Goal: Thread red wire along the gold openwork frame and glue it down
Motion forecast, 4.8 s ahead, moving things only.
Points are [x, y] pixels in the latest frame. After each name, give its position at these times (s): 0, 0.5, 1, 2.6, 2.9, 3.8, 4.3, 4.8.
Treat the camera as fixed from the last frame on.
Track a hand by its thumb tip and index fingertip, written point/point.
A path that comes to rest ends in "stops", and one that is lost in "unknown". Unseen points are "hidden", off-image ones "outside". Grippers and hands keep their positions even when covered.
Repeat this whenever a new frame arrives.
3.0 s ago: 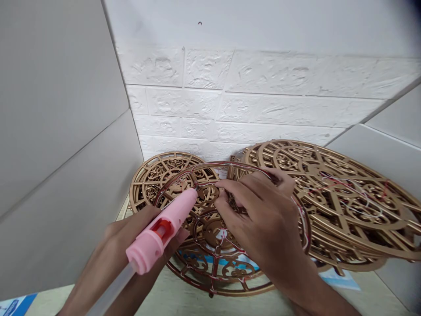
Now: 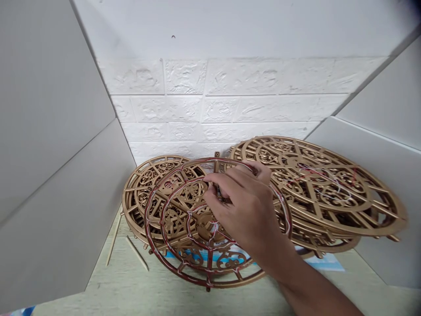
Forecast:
round gold openwork frame with red wire: [212, 224] [211, 225] [216, 232] [208, 213] stops
right hand: [213, 180]/[203, 183] [213, 181]/[202, 186] [224, 181]/[215, 185] [224, 173]/[216, 175] [225, 171]/[216, 174] [226, 173]/[216, 176] stops

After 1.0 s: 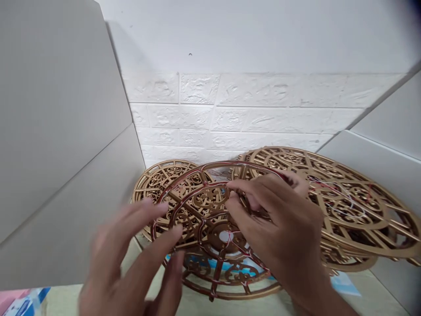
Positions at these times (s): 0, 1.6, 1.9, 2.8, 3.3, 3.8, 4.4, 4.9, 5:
round gold openwork frame with red wire: [225, 233] [218, 214] [219, 215] [220, 215] [220, 215] [219, 215] stops
right hand: [234, 186]/[225, 189] [234, 179]/[226, 180] [235, 177]/[227, 179] [236, 178]/[227, 181] [236, 178]/[226, 182] [235, 177]/[224, 183] [235, 178]/[225, 182] [236, 178]/[224, 179] [235, 177]/[223, 178]

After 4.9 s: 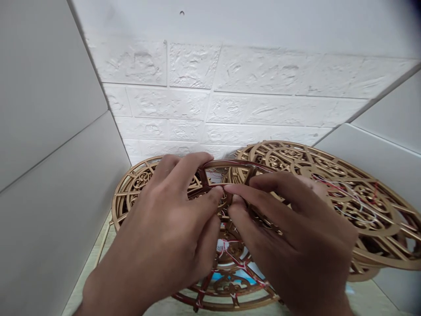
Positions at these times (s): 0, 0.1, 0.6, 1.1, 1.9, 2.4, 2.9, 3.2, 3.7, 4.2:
round gold openwork frame with red wire: [220, 242] [219, 242] [219, 241] [221, 243] [217, 251] [209, 252] [206, 247] [212, 250] [219, 246] [226, 290]
left hand: [204, 200]/[220, 206] [204, 201]/[220, 207] [198, 192]/[208, 214] [195, 187]/[206, 200] [202, 189]/[193, 198] [186, 182]/[157, 198] [175, 172]/[145, 185] [183, 174]/[151, 190] [168, 161]/[164, 153] [189, 185]/[200, 186]
right hand: [242, 187]/[227, 190] [241, 186]/[226, 188] [239, 187]/[227, 191] [241, 187]/[230, 193] [232, 192]/[237, 202] [266, 200]/[274, 214] [365, 173]/[369, 134] [273, 169]/[261, 181] [302, 157]/[294, 184] [267, 197]/[251, 185]

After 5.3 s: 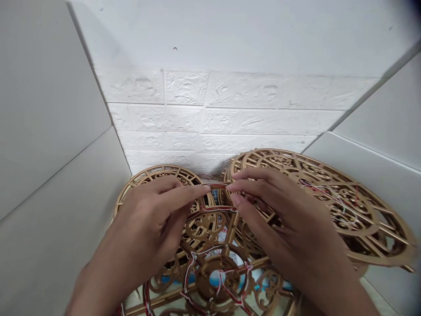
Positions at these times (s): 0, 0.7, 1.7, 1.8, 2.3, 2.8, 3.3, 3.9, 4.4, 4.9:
left hand: [184, 199]/[214, 194] [192, 200]/[218, 195] [193, 203]/[214, 200] [193, 201]/[216, 198] [194, 199]/[216, 197] [195, 198]/[217, 199] stops
right hand: [236, 193]/[227, 191] [244, 195]/[225, 192] [243, 195]/[222, 195] [241, 193]/[226, 195] [238, 193]/[225, 197] [231, 193]/[223, 197] [240, 194]/[228, 198] [234, 192]/[230, 194] [236, 197]/[232, 201] [238, 197]/[229, 203]

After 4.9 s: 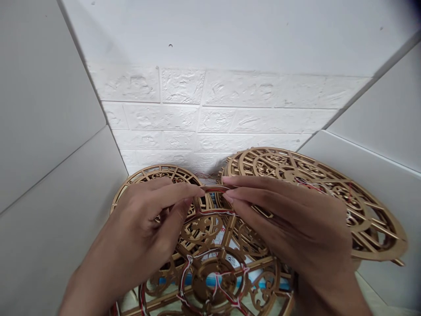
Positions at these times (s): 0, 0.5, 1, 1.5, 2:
right hand: [234, 196]/[225, 202] [236, 193]/[233, 199] [237, 194]/[232, 198] [238, 196]/[222, 199] [234, 196]/[221, 199]

